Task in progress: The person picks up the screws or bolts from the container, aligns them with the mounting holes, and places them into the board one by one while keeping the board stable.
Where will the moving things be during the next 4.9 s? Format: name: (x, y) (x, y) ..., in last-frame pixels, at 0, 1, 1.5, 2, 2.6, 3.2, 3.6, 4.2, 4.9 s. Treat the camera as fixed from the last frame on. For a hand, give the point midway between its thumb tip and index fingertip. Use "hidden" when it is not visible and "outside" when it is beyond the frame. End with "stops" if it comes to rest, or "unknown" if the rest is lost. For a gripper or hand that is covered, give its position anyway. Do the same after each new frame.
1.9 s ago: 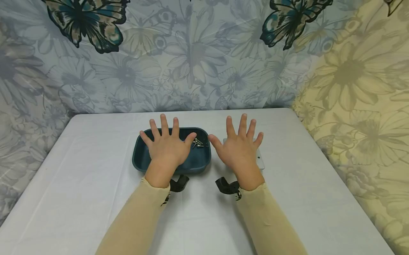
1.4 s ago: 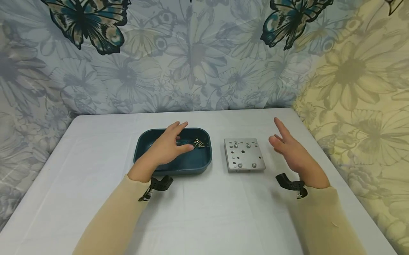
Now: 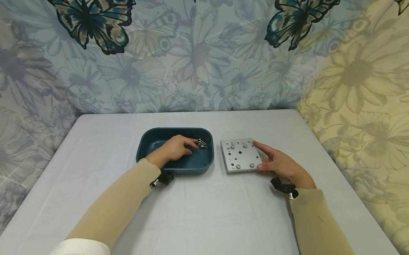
small silver screw: hidden hidden hidden (196, 149) (195, 146) (193, 142) (201, 141) (217, 147) (228, 154)
left hand: (200, 151) (202, 153) (201, 153) (200, 153) (201, 148) (200, 142) (206, 143) (223, 145) (234, 154)

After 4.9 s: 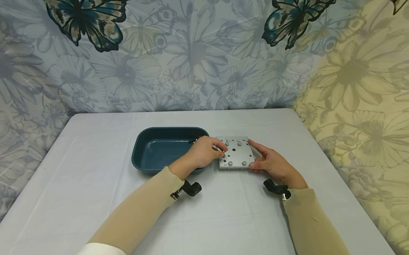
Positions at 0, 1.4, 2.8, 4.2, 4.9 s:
left hand: (231, 153) (232, 158) (198, 143) (194, 146) (193, 142)

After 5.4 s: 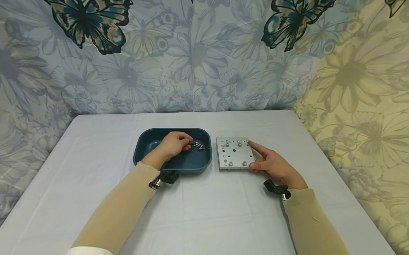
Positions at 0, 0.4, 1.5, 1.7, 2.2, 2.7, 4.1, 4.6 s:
small dark screw: (191, 143) (192, 143) (195, 137) (199, 137) (213, 142) (225, 147) (229, 151) (229, 152)
left hand: (196, 140) (197, 141) (201, 136) (205, 136) (219, 140) (231, 146) (237, 152) (237, 153)

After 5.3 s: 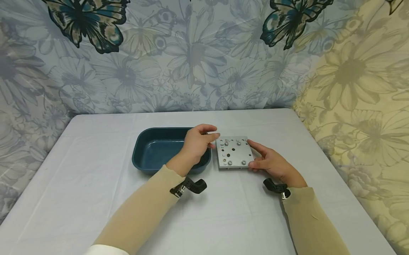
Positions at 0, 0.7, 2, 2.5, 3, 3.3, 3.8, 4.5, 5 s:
left hand: (224, 132) (201, 144) (199, 148) (196, 148) (196, 148) (198, 146) (199, 139) (199, 137) (196, 144)

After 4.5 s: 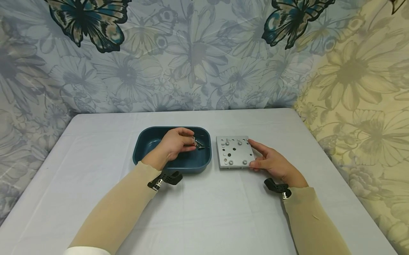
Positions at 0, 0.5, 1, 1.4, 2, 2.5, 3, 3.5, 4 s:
small silver screw: (194, 140) (191, 144) (166, 142) (169, 146) (174, 148) (173, 142) (175, 143) (174, 139) (175, 133)
left hand: (200, 137) (197, 143) (172, 141) (177, 145) (178, 146) (177, 141) (179, 136) (179, 132) (179, 129)

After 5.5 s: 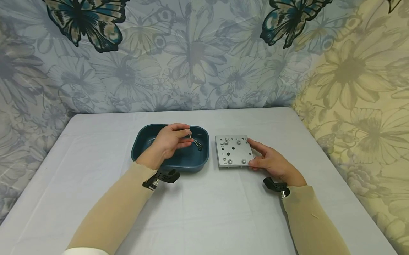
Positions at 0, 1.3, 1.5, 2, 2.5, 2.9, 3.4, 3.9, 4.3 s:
small silver screw: (190, 135) (220, 139) (222, 141) (223, 144) (223, 145) stops
left hand: (195, 128) (227, 137) (228, 138) (229, 141) (230, 143) (229, 146) (204, 127) (202, 144) (202, 147)

